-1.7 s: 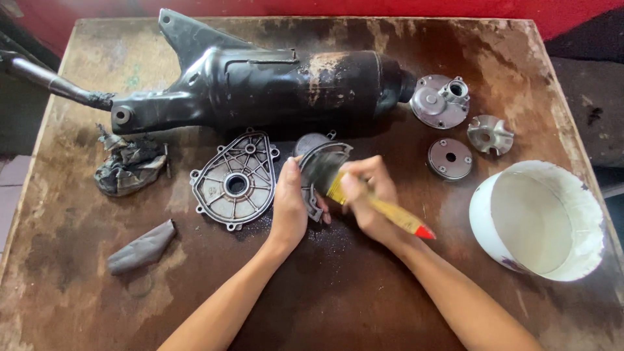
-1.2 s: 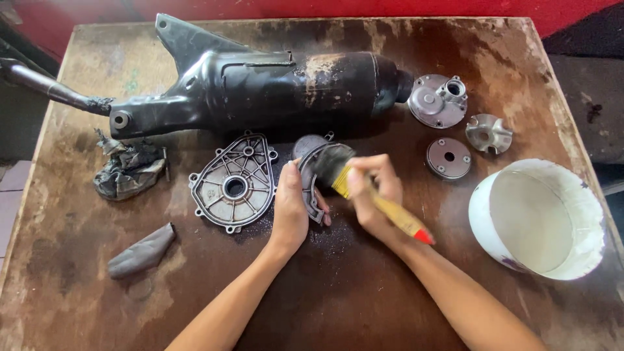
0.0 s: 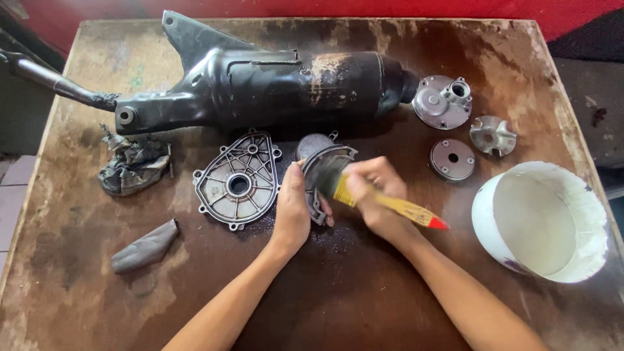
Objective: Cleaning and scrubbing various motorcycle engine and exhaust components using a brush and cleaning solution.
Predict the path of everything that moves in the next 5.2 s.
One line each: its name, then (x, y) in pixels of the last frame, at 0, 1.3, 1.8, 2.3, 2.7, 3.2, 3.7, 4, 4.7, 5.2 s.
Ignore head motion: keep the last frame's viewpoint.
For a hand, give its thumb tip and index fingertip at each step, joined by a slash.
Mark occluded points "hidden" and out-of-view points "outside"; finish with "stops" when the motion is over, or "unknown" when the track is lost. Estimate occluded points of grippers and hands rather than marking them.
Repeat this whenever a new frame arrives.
yellow paintbrush with red tip: (380, 200) (374, 196) (376, 199) (373, 201) (365, 212) (368, 213) (369, 219) (375, 225) (367, 213) (375, 204)
left hand: (291, 168)/(319, 163) (283, 161)/(323, 175) (297, 166)/(312, 148) (299, 165)/(322, 177) (300, 165)/(322, 181) (301, 166)/(320, 186) (298, 165)/(321, 168) (302, 172)/(323, 161) (300, 169)/(314, 155) (297, 166)/(315, 149)
right hand: (346, 189)/(346, 181) (339, 192)/(342, 180) (340, 191)/(341, 171) (341, 190)/(344, 172) (349, 186)/(352, 167) (352, 183)/(355, 167) (348, 188)/(349, 171) (350, 195)/(352, 180) (353, 185)/(359, 171) (352, 183)/(357, 168)

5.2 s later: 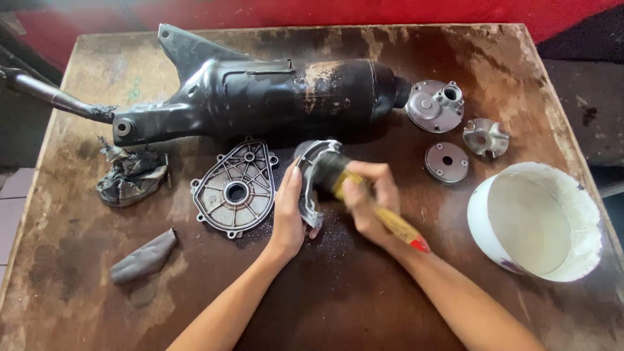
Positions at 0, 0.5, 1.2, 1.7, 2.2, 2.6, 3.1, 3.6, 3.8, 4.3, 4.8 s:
yellow paintbrush with red tip: (370, 204) (373, 204) (370, 202) (374, 204) (372, 208) (374, 201) (378, 203) (382, 198) (378, 201) (381, 205) (555, 193)
left hand: (292, 168)/(309, 151) (294, 173)/(309, 156) (289, 170)/(303, 153) (295, 173)/(305, 152) (304, 176)/(309, 154) (305, 177)/(314, 161) (302, 180)/(314, 162) (293, 183)/(311, 163) (294, 178)/(312, 161) (305, 173)/(319, 165) (314, 177)/(325, 172)
right hand: (346, 183)/(351, 169) (345, 186)/(345, 171) (337, 194)/(339, 175) (341, 193)/(344, 177) (343, 187)/(342, 171) (359, 176)/(361, 163) (356, 182)/(356, 169) (348, 186)/(347, 174) (340, 190)/(340, 176) (360, 187)/(356, 177) (522, 173)/(521, 173)

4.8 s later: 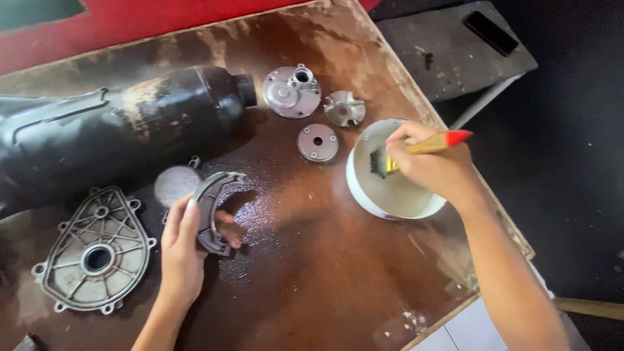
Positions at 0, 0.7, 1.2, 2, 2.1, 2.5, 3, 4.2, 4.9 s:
yellow paintbrush with red tip: (419, 149) (258, 206) (264, 197) (265, 214) (265, 232) (262, 216) (263, 209) (265, 207) (254, 244)
curved metal brake shoe: (208, 208) (195, 212) (195, 210) (197, 213) (198, 218) (192, 212) (190, 215) stops
left hand: (194, 206)/(210, 194) (169, 209)/(198, 194) (164, 206)/(199, 191) (170, 206)/(202, 196) (168, 206)/(202, 197) (164, 205)/(201, 195) (157, 208)/(195, 195) (154, 207)/(202, 199) (150, 209)/(198, 198)
right hand: (389, 139)/(391, 138) (220, 203)/(216, 196) (225, 201)/(221, 193) (232, 204)/(226, 196) (229, 213)/(223, 202) (226, 210)/(222, 197) (228, 215)/(219, 201) (228, 218)/(218, 204) (227, 220)/(220, 206)

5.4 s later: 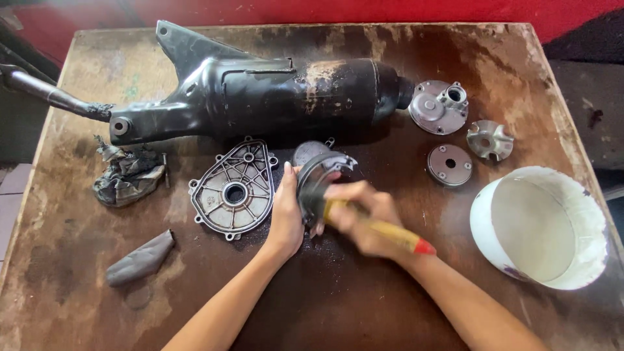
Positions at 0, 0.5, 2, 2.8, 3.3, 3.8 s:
yellow paintbrush with red tip: (367, 222) (369, 213) (380, 202) (374, 209) (374, 206) (378, 203)
left hand: (285, 167)/(323, 171) (289, 169)/(322, 177) (288, 169)/(321, 174) (290, 168)/(324, 159) (289, 167)/(324, 178) (289, 169)/(321, 160)

